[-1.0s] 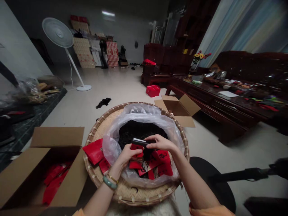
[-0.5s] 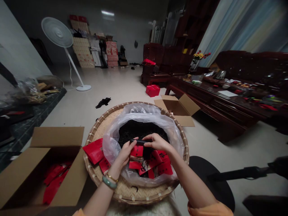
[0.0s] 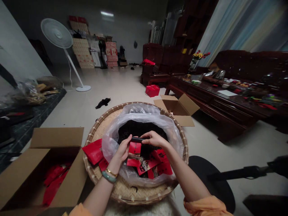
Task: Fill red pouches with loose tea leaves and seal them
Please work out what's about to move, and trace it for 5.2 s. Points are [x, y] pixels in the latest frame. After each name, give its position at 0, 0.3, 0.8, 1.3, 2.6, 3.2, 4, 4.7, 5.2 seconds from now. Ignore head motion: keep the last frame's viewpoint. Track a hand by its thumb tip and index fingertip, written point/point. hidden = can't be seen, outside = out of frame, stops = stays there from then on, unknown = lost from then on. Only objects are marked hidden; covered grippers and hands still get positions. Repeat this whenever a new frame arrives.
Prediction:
black handheld heat sealer: [141, 140] [141, 140] [141, 141] [141, 141] [141, 141] [140, 140] [157, 144] stops
red tea pouch: [134, 154] [134, 154] [133, 154] [133, 154] [133, 155] [132, 155] [134, 156] [65, 149] hidden
left hand: [133, 135]/[138, 137] [132, 135]/[137, 137] [132, 135]/[137, 138] [132, 136]/[137, 138] [132, 136]/[137, 138] [139, 144]/[138, 142] [137, 138]/[139, 143] [143, 153]/[141, 150] [141, 153]/[141, 144]
right hand: [142, 143]/[139, 140] [142, 143]/[138, 140] [142, 143]/[138, 140] [142, 143]/[138, 140] [142, 144]/[138, 140] [143, 145]/[140, 138] [138, 141]/[140, 143] [126, 129]/[121, 125] [152, 144]/[149, 140]

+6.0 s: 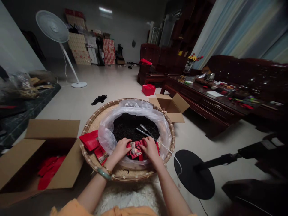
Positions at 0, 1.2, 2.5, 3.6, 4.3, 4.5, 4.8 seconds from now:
red tea pouch: [136, 148] [133, 133] [131, 131] [121, 128] stops
left hand: [132, 146]/[132, 138] [131, 131]/[132, 130] [124, 125]/[129, 124] [125, 130]/[119, 123] [124, 130]/[118, 123] stops
right hand: [142, 145]/[141, 142] [139, 131]/[137, 122] [135, 130]/[130, 130] [131, 140]/[129, 130] [130, 139]/[128, 133] [130, 135]/[129, 130] [133, 125]/[130, 126]

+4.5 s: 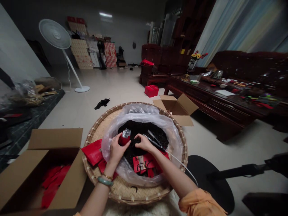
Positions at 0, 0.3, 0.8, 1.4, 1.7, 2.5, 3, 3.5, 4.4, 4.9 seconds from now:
red tea pouch: [125, 137] [124, 138] [126, 139] [133, 138] [134, 137] [127, 136] [126, 137] [131, 137] stops
handful of dark tea leaves: [137, 141] [139, 140] [142, 137] [145, 123] [143, 125] [129, 129] hidden hidden hidden hidden
left hand: [129, 140]/[123, 133] [129, 140]/[122, 133] [131, 142]/[125, 134] [135, 142]/[131, 134] [138, 141]/[132, 133] [133, 137]/[124, 131] [131, 137]/[122, 130] [135, 139]/[128, 132] stops
right hand: [136, 145]/[135, 140] [140, 135]/[136, 135] [144, 132]/[142, 130] [149, 118]/[147, 116] [146, 117]/[142, 118] [139, 131]/[136, 130] [135, 148]/[132, 144] [142, 132]/[140, 130] [133, 134]/[128, 131] [136, 133]/[130, 132]

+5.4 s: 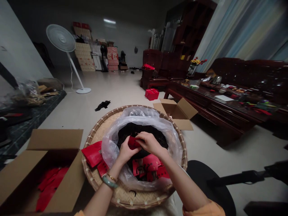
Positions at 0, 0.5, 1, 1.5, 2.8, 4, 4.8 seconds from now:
red tea pouch: [134, 143] [137, 149] [134, 149] [136, 154] [137, 159] [140, 155] [140, 161]
left hand: [139, 147]/[134, 139] [141, 150]/[138, 146] [138, 144]/[136, 140] [138, 147]/[137, 144] [139, 147]/[139, 147] [144, 154]/[143, 149] [142, 166]/[144, 154]
right hand: [137, 141]/[134, 141] [136, 138]/[134, 138] [135, 140]/[136, 140] [137, 143]/[137, 142] [139, 145]/[141, 146] [145, 143]/[142, 145] [150, 163]/[146, 162]

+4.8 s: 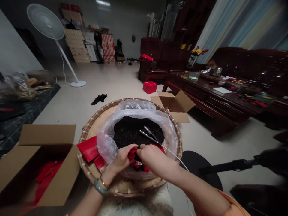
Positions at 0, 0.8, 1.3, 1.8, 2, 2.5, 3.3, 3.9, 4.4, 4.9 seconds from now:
red tea pouch: [133, 155] [133, 152] [131, 145] [131, 143] [131, 144] [131, 146] [134, 145] [133, 144] stops
left hand: [136, 159]/[138, 147] [136, 154]/[135, 146] [136, 148]/[132, 141] [133, 139]/[134, 138] [135, 142]/[135, 139] [134, 140]/[134, 139] [136, 150]/[137, 137] stops
right hand: [143, 157]/[139, 155] [143, 142]/[142, 143] [132, 143]/[132, 139] [130, 134]/[134, 136] [131, 134]/[134, 136] [130, 136]/[133, 138] [140, 141]/[138, 140] [138, 144]/[135, 141] [138, 143]/[136, 143] [138, 139]/[136, 141]

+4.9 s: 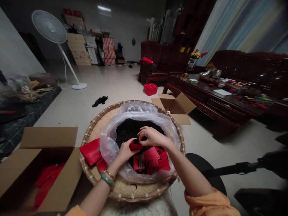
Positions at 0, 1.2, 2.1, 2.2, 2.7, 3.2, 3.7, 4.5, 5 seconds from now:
black handheld heat sealer: [149, 133] [149, 133] [149, 133] [149, 133] [149, 133] [150, 137] [141, 139] [139, 140] [138, 141]
red tea pouch: [135, 146] [134, 146] [134, 146] [133, 147] [133, 149] [131, 147] [133, 151] [132, 154] [130, 153]
left hand: [139, 151]/[138, 140] [138, 150]/[137, 144] [136, 144]/[136, 141] [136, 143]/[136, 141] [133, 140]/[136, 143] [135, 144]/[135, 140] [138, 147]/[139, 144] [132, 137]/[136, 139] [138, 151]/[138, 145]
right hand: [141, 142]/[139, 144] [137, 148]/[134, 141] [135, 139]/[135, 136] [135, 137]/[136, 135] [133, 138]/[135, 139] [148, 141]/[150, 133] [141, 144]/[138, 136] [136, 144]/[134, 140] [137, 145]/[134, 138]

